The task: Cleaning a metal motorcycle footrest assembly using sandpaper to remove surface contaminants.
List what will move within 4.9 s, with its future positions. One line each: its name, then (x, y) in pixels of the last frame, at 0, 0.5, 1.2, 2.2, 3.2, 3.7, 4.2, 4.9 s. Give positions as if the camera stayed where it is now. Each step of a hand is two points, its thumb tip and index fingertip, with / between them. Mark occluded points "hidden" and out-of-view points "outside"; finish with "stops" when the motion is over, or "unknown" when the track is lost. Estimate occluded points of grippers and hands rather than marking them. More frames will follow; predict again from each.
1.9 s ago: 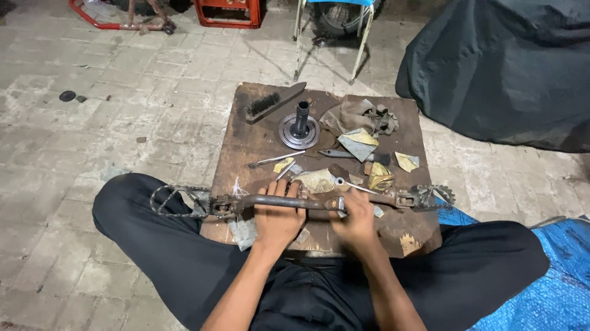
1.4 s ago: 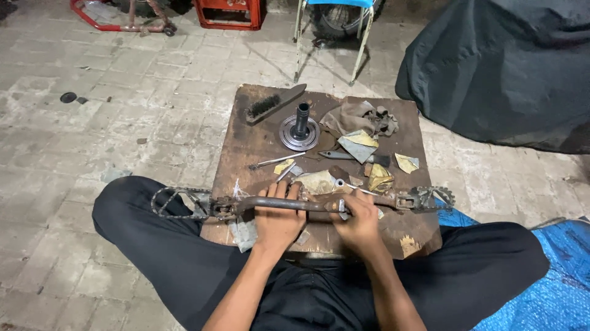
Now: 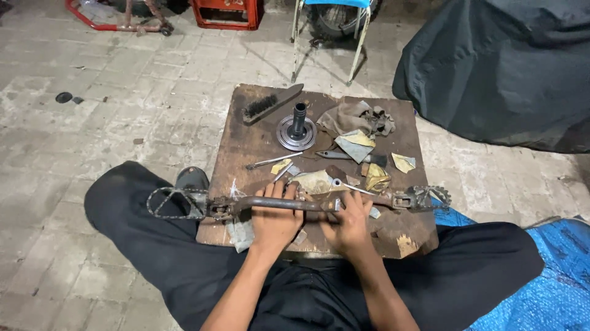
small folded gray sandpaper piece: (333, 217) (336, 217) (338, 216) (330, 216) (336, 218) (339, 218) (341, 218) (347, 212)
right hand: (322, 216)/(328, 216) (322, 215)/(330, 212) (321, 217)/(332, 209) (317, 214)/(328, 203) (322, 216)/(332, 211) (321, 215)/(336, 214) (325, 214)/(338, 216) (332, 207)/(340, 203)

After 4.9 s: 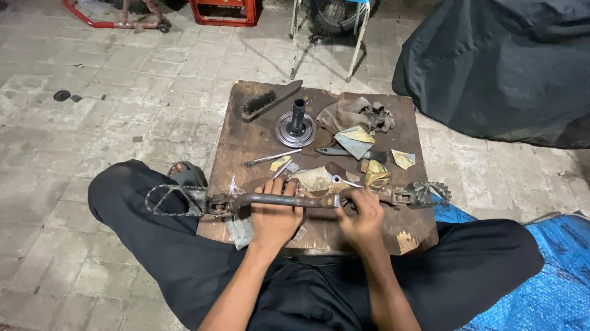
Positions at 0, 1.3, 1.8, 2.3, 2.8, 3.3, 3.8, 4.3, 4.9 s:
small folded gray sandpaper piece: (348, 209) (341, 214) (341, 214) (349, 212) (349, 212) (330, 214) (329, 215) (339, 214) (334, 213)
right hand: (332, 204)/(340, 199) (343, 193)/(343, 194) (342, 196)/(342, 195) (339, 207)/(344, 209) (337, 205)/(338, 202) (318, 207)/(322, 209) (317, 210)/(319, 210) (330, 209)/(328, 205) (315, 205)/(313, 190)

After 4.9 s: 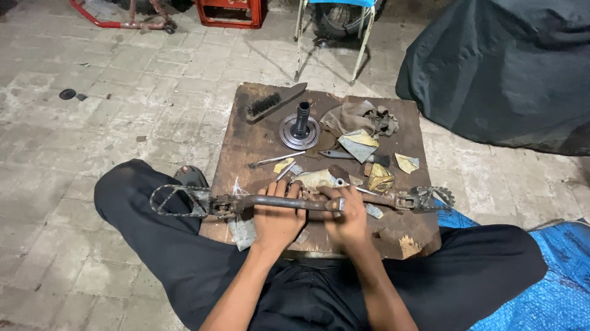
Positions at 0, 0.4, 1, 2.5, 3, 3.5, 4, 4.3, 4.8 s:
right hand: (318, 206)/(316, 191) (326, 213)/(332, 190) (328, 215)/(333, 195) (319, 210)/(326, 211) (322, 212)/(334, 206) (324, 210)/(338, 200) (315, 210)/(326, 207) (319, 211)/(327, 208) (321, 210)/(326, 208)

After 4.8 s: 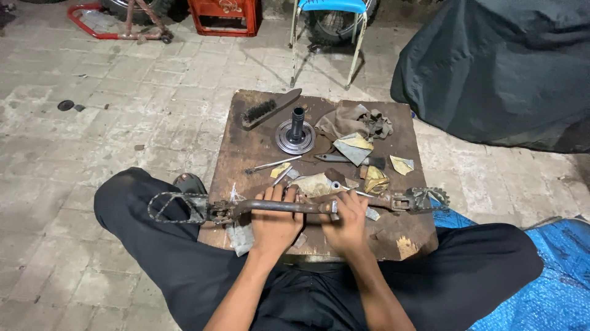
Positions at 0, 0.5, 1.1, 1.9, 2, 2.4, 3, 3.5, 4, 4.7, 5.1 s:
small folded gray sandpaper piece: (334, 217) (328, 218) (320, 218) (331, 219) hidden hidden hidden hidden hidden hidden hidden
right hand: (319, 212)/(324, 210) (312, 215)/(315, 209) (303, 213)/(312, 219) (315, 216)/(316, 211) (309, 211)/(309, 208) (315, 215)/(314, 211) (313, 213)/(312, 210) (316, 217)/(316, 210) (310, 217)/(310, 211) (316, 217)/(321, 218) (315, 217)/(320, 221)

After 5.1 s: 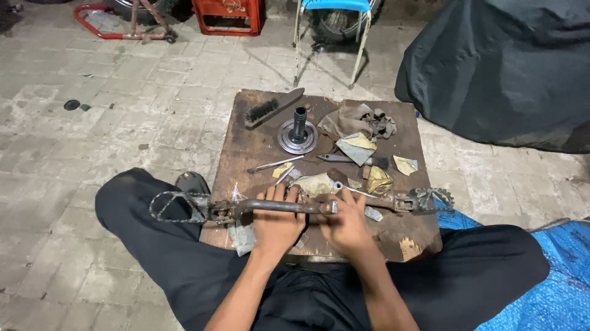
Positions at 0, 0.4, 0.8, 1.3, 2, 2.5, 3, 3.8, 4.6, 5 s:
right hand: (315, 217)/(321, 221) (326, 221)/(329, 218) (323, 220)/(329, 219) (308, 215)/(313, 213) (320, 217)/(323, 216) (312, 218)/(310, 214) (327, 222)/(322, 211) (315, 214)/(316, 208) (316, 222)/(322, 213) (317, 219)/(321, 218)

